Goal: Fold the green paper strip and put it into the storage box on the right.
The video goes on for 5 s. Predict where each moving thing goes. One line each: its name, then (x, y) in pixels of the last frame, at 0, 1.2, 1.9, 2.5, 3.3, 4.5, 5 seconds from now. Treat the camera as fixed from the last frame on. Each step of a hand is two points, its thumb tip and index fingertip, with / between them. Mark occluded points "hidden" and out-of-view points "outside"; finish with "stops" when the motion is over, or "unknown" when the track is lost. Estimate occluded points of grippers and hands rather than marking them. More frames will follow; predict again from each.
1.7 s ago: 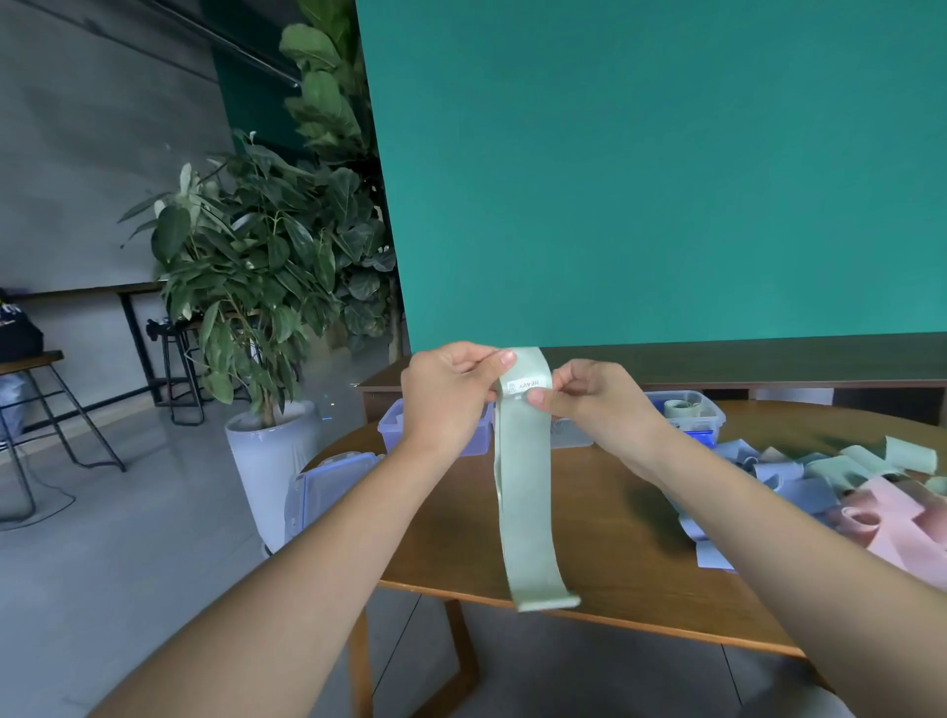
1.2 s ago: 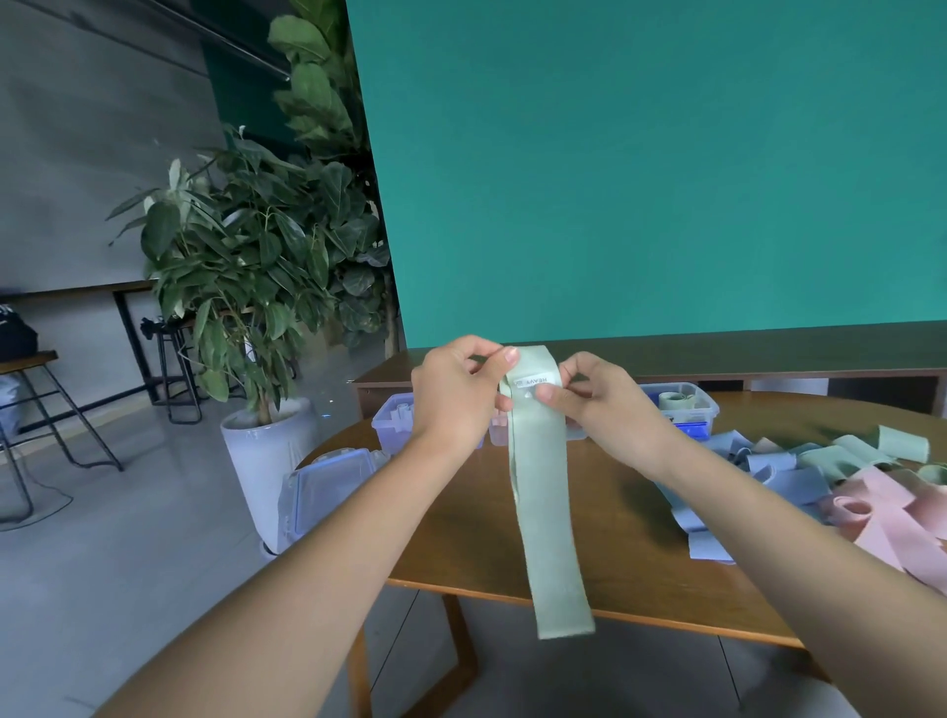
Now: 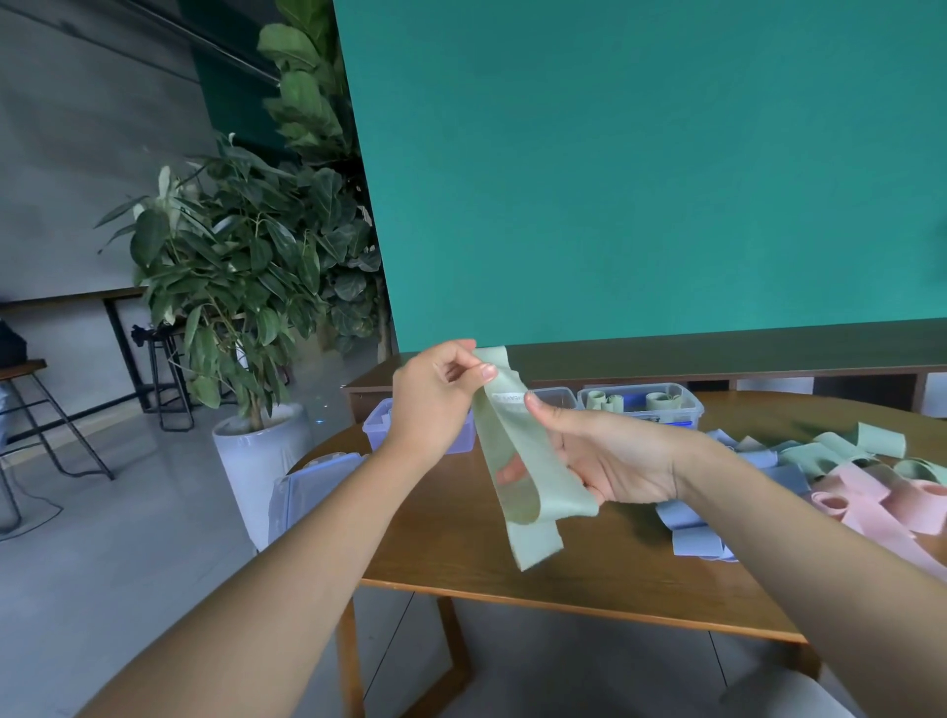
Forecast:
green paper strip: (525, 459) (505, 483) (507, 553) (512, 535) (507, 522) stops
left hand: (487, 371)/(483, 376) (488, 345)/(483, 353) (482, 432)/(481, 438) (487, 443)/(486, 444) (481, 481)/(477, 467) (505, 573)/(496, 584) (498, 576)/(509, 579)
right hand: (523, 402)/(497, 452) (524, 369)/(519, 365) (501, 436)/(498, 441) (504, 446)/(507, 445) (515, 482)/(516, 474) (516, 579)/(527, 582) (519, 580)/(514, 577)

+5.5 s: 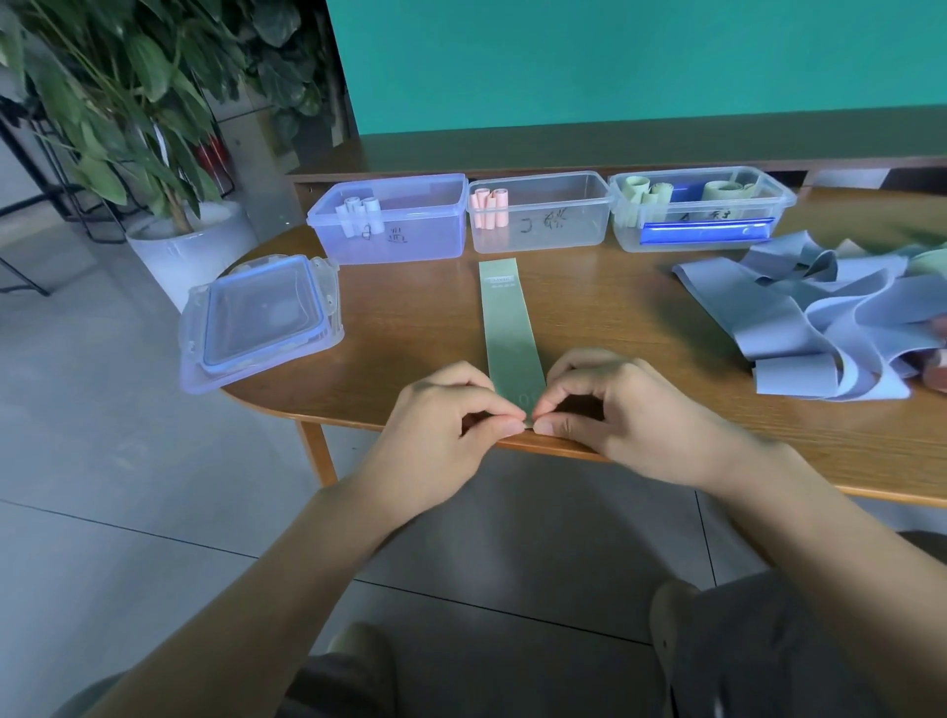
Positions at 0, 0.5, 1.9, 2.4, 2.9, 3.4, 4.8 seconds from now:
green paper strip: (511, 340) (510, 339) (509, 331) (510, 328) (509, 327) (507, 323) (508, 298)
left hand: (519, 417)/(521, 411) (517, 420)/(516, 423) (509, 406)/(503, 410) (508, 404)/(509, 373) (501, 388)/(509, 367) (488, 380)/(487, 350) (493, 318)/(496, 305)
right hand: (537, 428)/(532, 421) (536, 409)/(543, 416) (536, 396)/(527, 394) (538, 397)/(521, 390) (545, 395)/(533, 379) (543, 385)/(525, 362) (534, 330)/(513, 296)

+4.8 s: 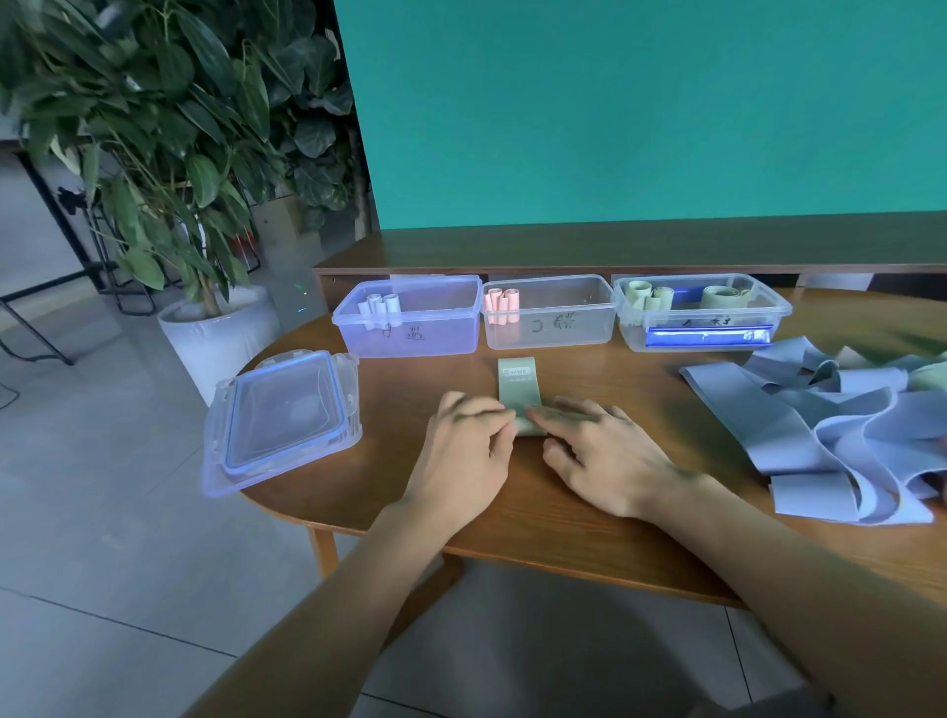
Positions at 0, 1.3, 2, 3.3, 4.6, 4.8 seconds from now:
green paper strip: (521, 400) (524, 376) (519, 363) (559, 344) (696, 291) (692, 296)
left hand: (507, 423)/(510, 409) (510, 381)/(515, 368) (512, 367)/(517, 346) (566, 355)/(565, 327) (657, 304)/(653, 292) (660, 301)/(655, 293)
right hand: (548, 437)/(526, 401) (545, 390)/(526, 360) (537, 373)/(522, 343) (579, 326)/(565, 337) (700, 285)/(704, 273) (693, 286)/(695, 273)

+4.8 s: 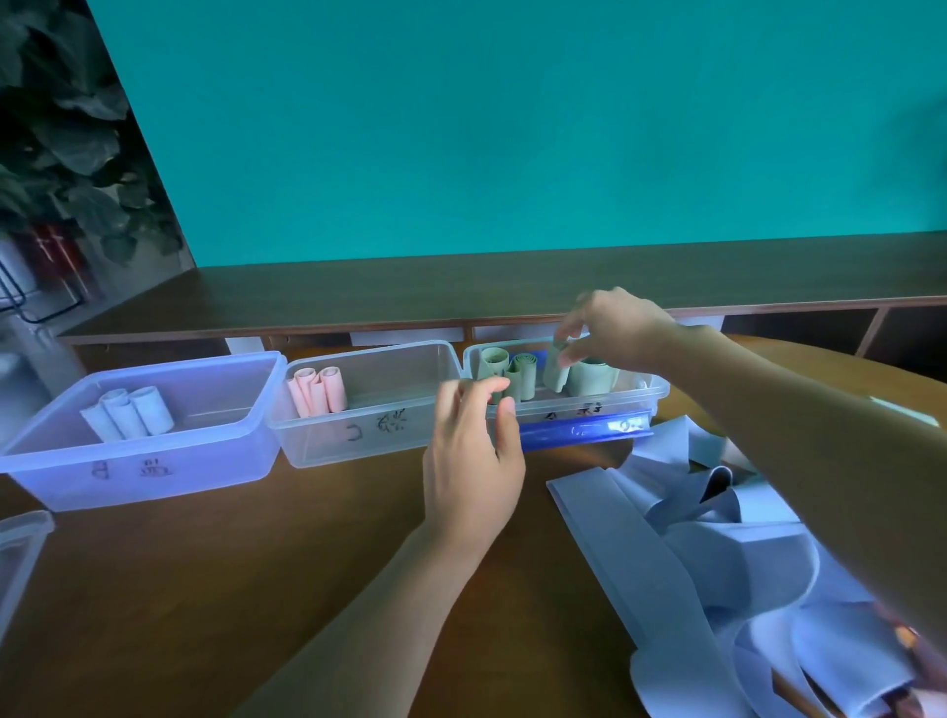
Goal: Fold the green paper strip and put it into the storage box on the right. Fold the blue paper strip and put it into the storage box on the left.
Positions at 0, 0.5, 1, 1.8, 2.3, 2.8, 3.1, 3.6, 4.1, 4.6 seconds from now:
blue paper strip: (636, 570) (636, 570) (636, 570) (636, 570) (636, 570) (636, 570) (640, 568) (621, 579) (532, 617) outside
left hand: (508, 399)/(504, 383) (515, 404)/(510, 390) (518, 405)/(511, 390) (520, 407)/(512, 388) (542, 441)/(540, 415) (655, 644)/(628, 594) (682, 695)/(658, 632) (655, 589)/(669, 571) (508, 570)/(528, 568) unknown
right hand: (556, 356)/(558, 336) (545, 367)/(545, 344) (548, 366)/(548, 339) (558, 367)/(551, 334) (613, 372)/(617, 371) (710, 614)/(717, 601) (751, 674)/(767, 668) (755, 649)/(746, 581) outside/(594, 543) outside/(432, 602)

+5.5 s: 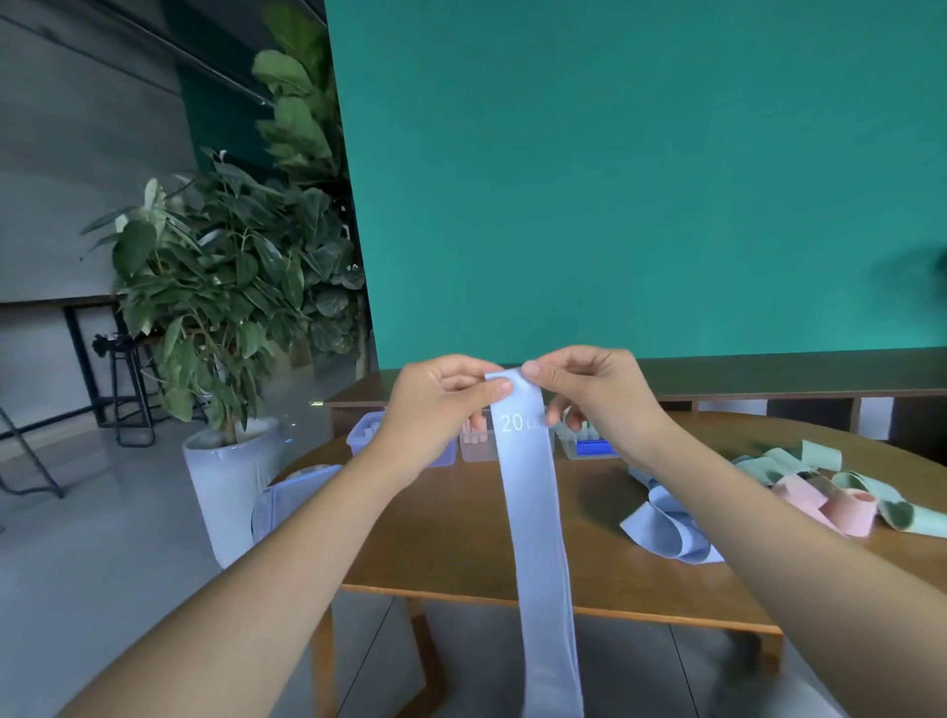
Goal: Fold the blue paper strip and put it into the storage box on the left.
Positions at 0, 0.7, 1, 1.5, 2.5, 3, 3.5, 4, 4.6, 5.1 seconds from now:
blue paper strip: (536, 540) (527, 601) (516, 580) (506, 528) (499, 520) stops
left hand: (501, 382)/(497, 378) (494, 480)/(495, 476) (488, 466)/(490, 463) (484, 456)/(483, 450) (490, 536)/(493, 528) (505, 583)/(497, 581) (499, 573)/(490, 571) (499, 578)/(504, 579) (501, 567)/(493, 574) (495, 559)/(501, 569)
right hand: (529, 368)/(528, 376) (516, 478)/(513, 482) (510, 467)/(507, 470) (504, 458)/(507, 455) (510, 558)/(509, 552) (519, 585)/(518, 581) (516, 571)/(534, 577) (521, 581)/(517, 581) (517, 570)/(530, 574) (517, 563)/(530, 563)

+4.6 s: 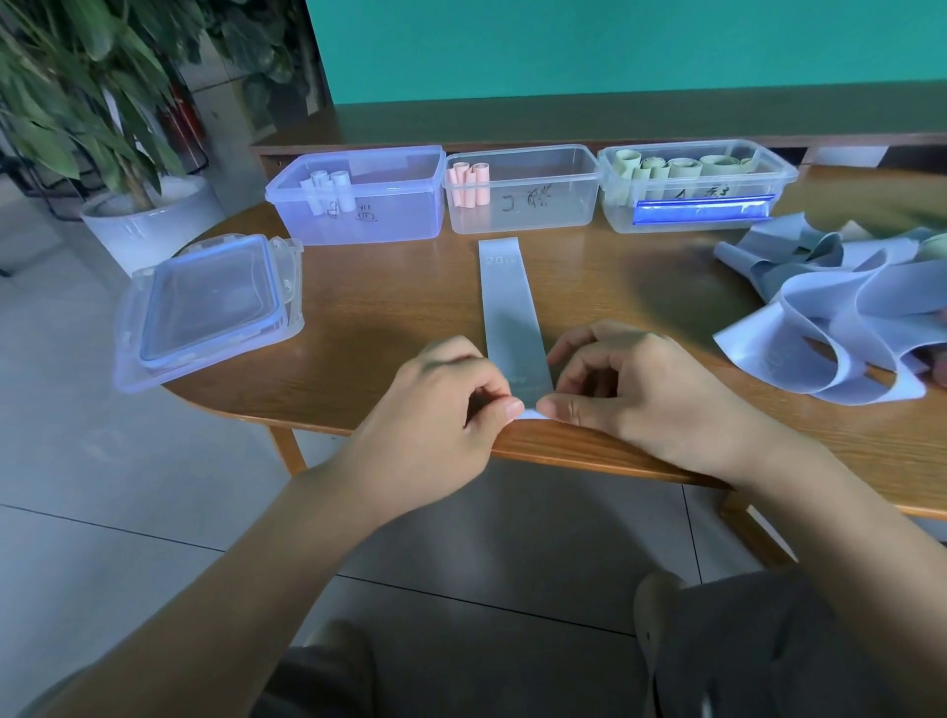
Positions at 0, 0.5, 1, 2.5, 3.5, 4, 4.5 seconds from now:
blue paper strip: (512, 326) (513, 324) (511, 322) (511, 307) (507, 295) (506, 286) (505, 284)
left hand: (515, 400)/(501, 408) (505, 388)/(515, 401) (514, 393)/(516, 391) (516, 369)/(509, 363) (502, 331)/(508, 338) (511, 328)/(506, 324) (501, 323)/(502, 312)
right hand: (542, 406)/(562, 411) (541, 392)/(563, 394) (545, 407)/(541, 404) (542, 361)/(542, 361) (542, 356)/(528, 343) (537, 338)/(522, 319) (538, 335)/(519, 309)

